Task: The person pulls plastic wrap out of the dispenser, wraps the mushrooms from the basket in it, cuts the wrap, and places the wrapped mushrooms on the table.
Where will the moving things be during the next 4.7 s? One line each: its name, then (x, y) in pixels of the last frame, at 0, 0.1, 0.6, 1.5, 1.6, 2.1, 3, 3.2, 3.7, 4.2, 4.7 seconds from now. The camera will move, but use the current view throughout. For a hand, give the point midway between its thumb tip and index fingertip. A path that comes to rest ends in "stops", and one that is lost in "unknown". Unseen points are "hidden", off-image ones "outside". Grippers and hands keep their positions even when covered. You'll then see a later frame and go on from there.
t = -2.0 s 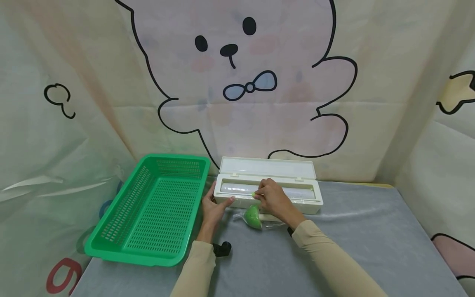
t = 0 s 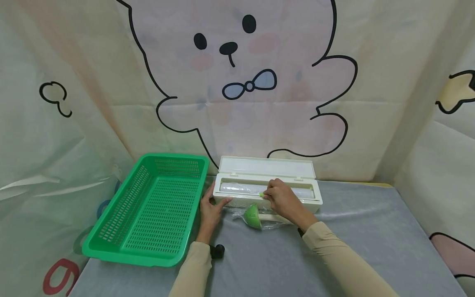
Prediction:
small green cutter slider: (262, 195) (262, 195) (265, 194) (269, 196) (269, 196) (272, 196) (277, 196) (278, 196) (282, 197) stops
right hand: (267, 198) (268, 198) (270, 197) (275, 198) (275, 198) (278, 198) (283, 199) (285, 199) (289, 198) stops

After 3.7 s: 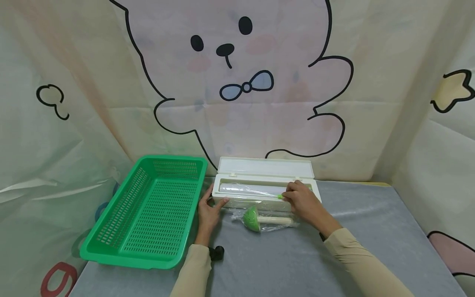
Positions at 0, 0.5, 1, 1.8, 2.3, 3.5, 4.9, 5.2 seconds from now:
green-capped mushroom in plastic wrap: (260, 219) (260, 219) (260, 219) (260, 219) (260, 219) (260, 219) (270, 218) (271, 215)
small green cutter slider: (281, 197) (283, 197) (284, 196) hidden hidden (317, 198) stops
left hand: (222, 192) (222, 193) (222, 192) (222, 192) (222, 193) (222, 194) (237, 213) (240, 209)
right hand: (287, 198) (288, 198) (288, 199) (301, 196) (308, 194) (307, 217) (302, 225) (302, 222)

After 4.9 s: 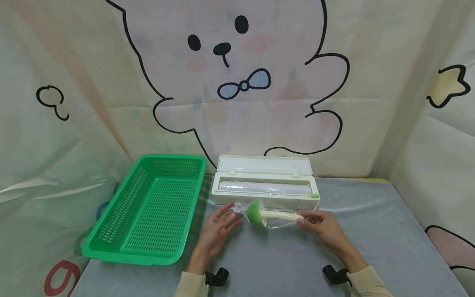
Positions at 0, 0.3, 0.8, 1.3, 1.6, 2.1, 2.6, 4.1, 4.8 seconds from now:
green-capped mushroom in plastic wrap: (269, 214) (269, 212) (267, 210) (268, 209) (268, 210) (266, 209) (264, 207) (262, 207) (259, 205)
left hand: (236, 210) (239, 206) (242, 202) (245, 197) (250, 198) (250, 195) (242, 196) (240, 196) (235, 194)
right hand: (301, 221) (300, 218) (298, 216) (298, 215) (297, 216) (295, 216) (301, 211) (304, 213) (303, 206)

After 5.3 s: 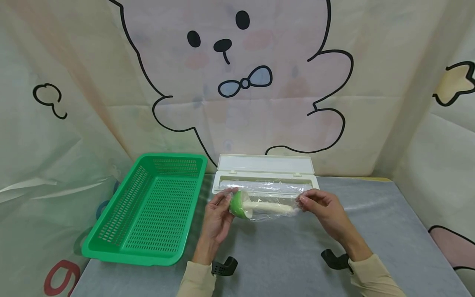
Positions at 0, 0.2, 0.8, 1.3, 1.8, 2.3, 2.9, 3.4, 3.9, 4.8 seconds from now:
green-capped mushroom in plastic wrap: (259, 205) (258, 202) (259, 200) (261, 200) (261, 198) (262, 199) (262, 197) (262, 197) (266, 202) (271, 198)
left hand: (234, 194) (232, 193) (233, 191) (236, 192) (237, 191) (237, 191) (238, 190) (238, 191) (245, 190) (253, 194)
right hand: (304, 203) (305, 203) (301, 206) (302, 203) (304, 196) (310, 184) (293, 196) (287, 200) (285, 210) (287, 211)

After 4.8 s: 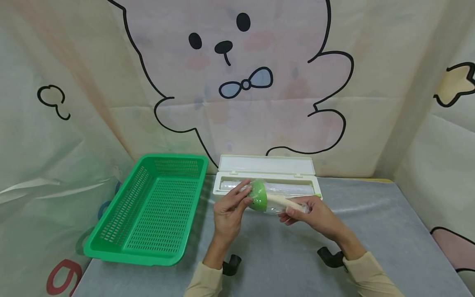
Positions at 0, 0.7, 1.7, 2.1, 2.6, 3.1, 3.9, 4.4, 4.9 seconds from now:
green-capped mushroom in plastic wrap: (272, 199) (270, 199) (264, 210) (268, 207) (266, 205) (263, 203) (261, 203) (262, 207) (265, 213)
left hand: (254, 195) (264, 203) (270, 204) (264, 195) (250, 188) (243, 188) (242, 190) (246, 191) (247, 199)
right hand: (287, 212) (284, 201) (279, 209) (282, 206) (282, 211) (295, 211) (292, 219) (291, 223) (294, 231)

